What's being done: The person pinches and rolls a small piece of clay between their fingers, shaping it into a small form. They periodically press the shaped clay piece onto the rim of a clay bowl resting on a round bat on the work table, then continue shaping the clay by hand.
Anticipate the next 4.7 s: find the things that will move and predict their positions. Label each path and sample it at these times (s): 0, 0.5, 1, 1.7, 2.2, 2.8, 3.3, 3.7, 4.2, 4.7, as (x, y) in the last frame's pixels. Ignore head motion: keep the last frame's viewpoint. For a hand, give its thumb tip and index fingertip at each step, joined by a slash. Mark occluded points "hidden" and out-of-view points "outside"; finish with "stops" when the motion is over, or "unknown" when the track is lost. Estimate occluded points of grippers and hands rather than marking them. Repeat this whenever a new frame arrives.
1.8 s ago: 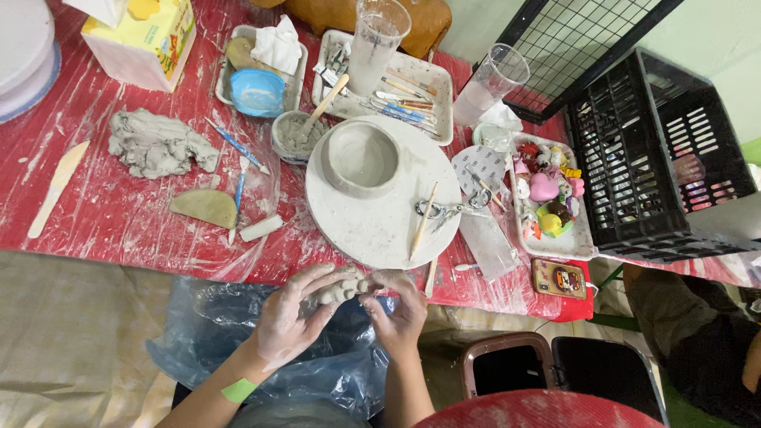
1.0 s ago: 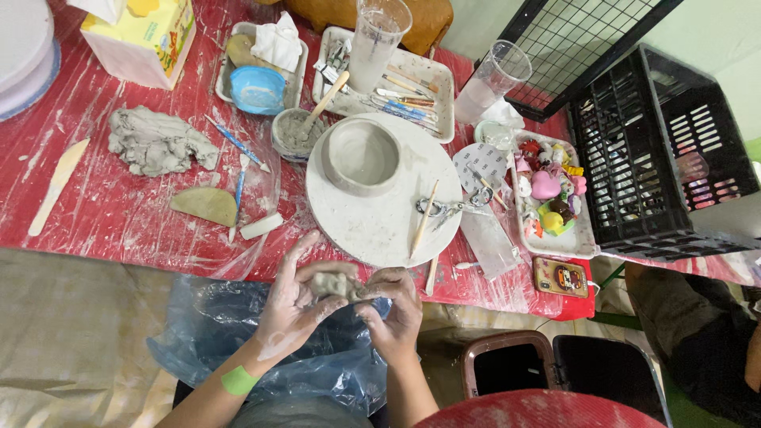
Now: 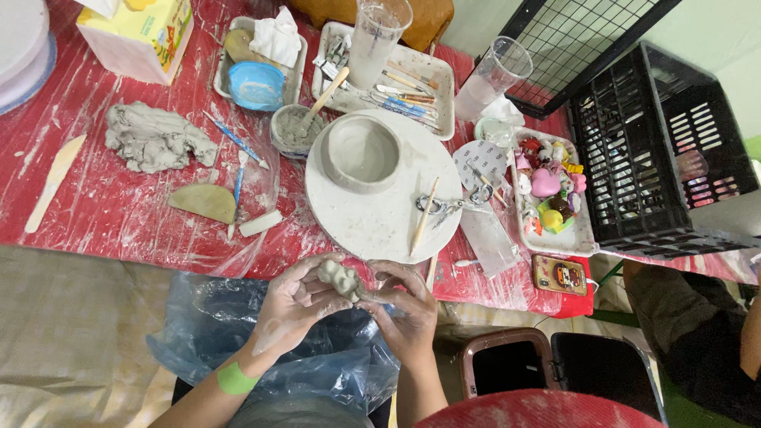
small gray clay figure: (339, 278) (337, 279) (289, 256) (177, 266) (248, 277) (259, 290) (277, 301) (284, 302) (290, 302) (291, 295)
left hand: (341, 303)/(340, 258) (344, 303)/(334, 264) (291, 287)/(277, 233) (177, 292)/(167, 235) (266, 294)/(249, 263) (281, 295)/(259, 271) (287, 303)/(257, 262) (295, 307)/(267, 261) (302, 309)/(279, 260) (301, 311)/(287, 250)
right hand: (358, 303)/(363, 291) (360, 299)/(368, 290) (350, 247)/(356, 234) (204, 162)/(202, 126) (289, 292)/(290, 273) (307, 286)/(315, 272) (305, 298)/(309, 284) (311, 300)/(317, 287) (318, 308)/(323, 292) (334, 299)/(345, 282)

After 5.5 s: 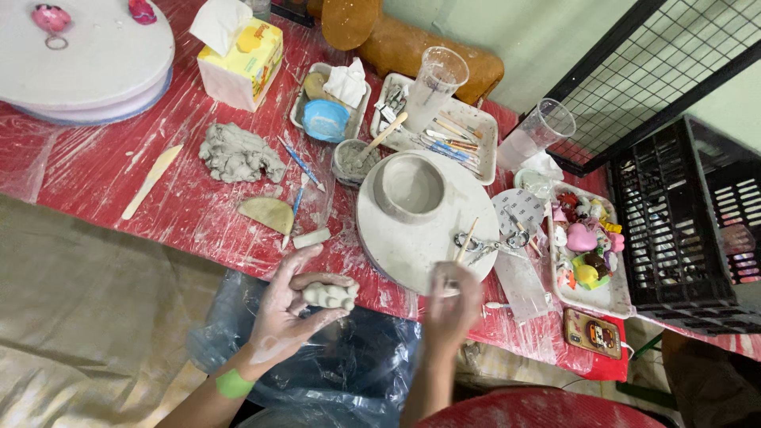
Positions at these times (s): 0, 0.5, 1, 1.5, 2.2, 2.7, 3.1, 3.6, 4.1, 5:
small gray clay figure: (328, 296) (269, 284) (264, 263) (282, 286) (319, 315) (320, 310) (320, 308) (328, 315) (332, 318) (338, 316)
blue-handled paintbrush: hidden hidden hidden (514, 114) (426, 325) (416, 321) (404, 310) (428, 323) (426, 310) (446, 305)
left hand: (336, 315)/(319, 250) (284, 296)/(260, 239) (270, 275)/(232, 219) (289, 295)/(255, 246) (326, 331)/(310, 264) (329, 326)/(311, 256) (333, 322)/(312, 252) (335, 317)/(316, 277) (338, 321)/(321, 279) (343, 321)/(330, 270)
right hand: (431, 270)/(438, 265) (474, 260)/(471, 242) (455, 124)/(473, 105) (570, 111)/(561, 110) (472, 333)/(475, 321) (457, 325)/(457, 316) (439, 309)/(431, 303) (468, 330)/(467, 324) (465, 300)/(460, 300) (486, 293)/(481, 292)

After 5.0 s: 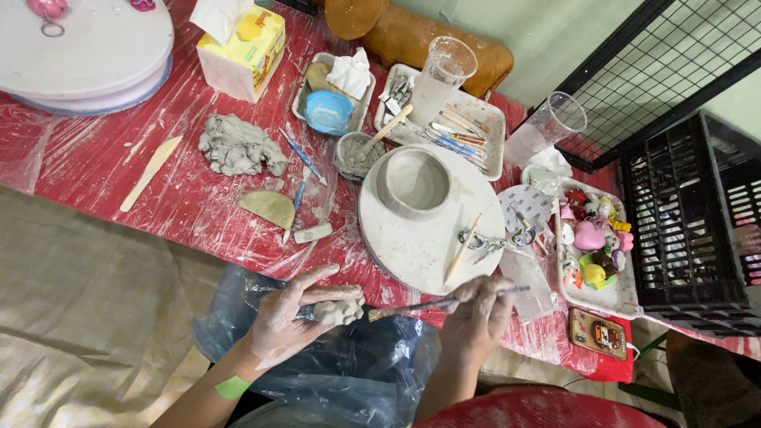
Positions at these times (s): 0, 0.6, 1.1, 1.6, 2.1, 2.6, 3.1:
small gray clay figure: (338, 311) (338, 300) (329, 296) (333, 297) (334, 303) (367, 268) (392, 241)
blue-handled paintbrush: (447, 302) (436, 342) (439, 314) (420, 312) (428, 311) (506, 314) (499, 317)
left hand: (343, 317)/(330, 266) (346, 312)/(326, 251) (340, 313)/(318, 245) (341, 317)/(329, 248) (342, 312)/(321, 251) (402, 241)/(431, 222) (375, 256)/(397, 222)
right hand: (489, 291)/(484, 290) (485, 345)/(485, 337) (482, 317)/(476, 307) (460, 310)/(456, 300) (476, 319)/(472, 309) (546, 334)/(539, 328) (536, 330)/(532, 323)

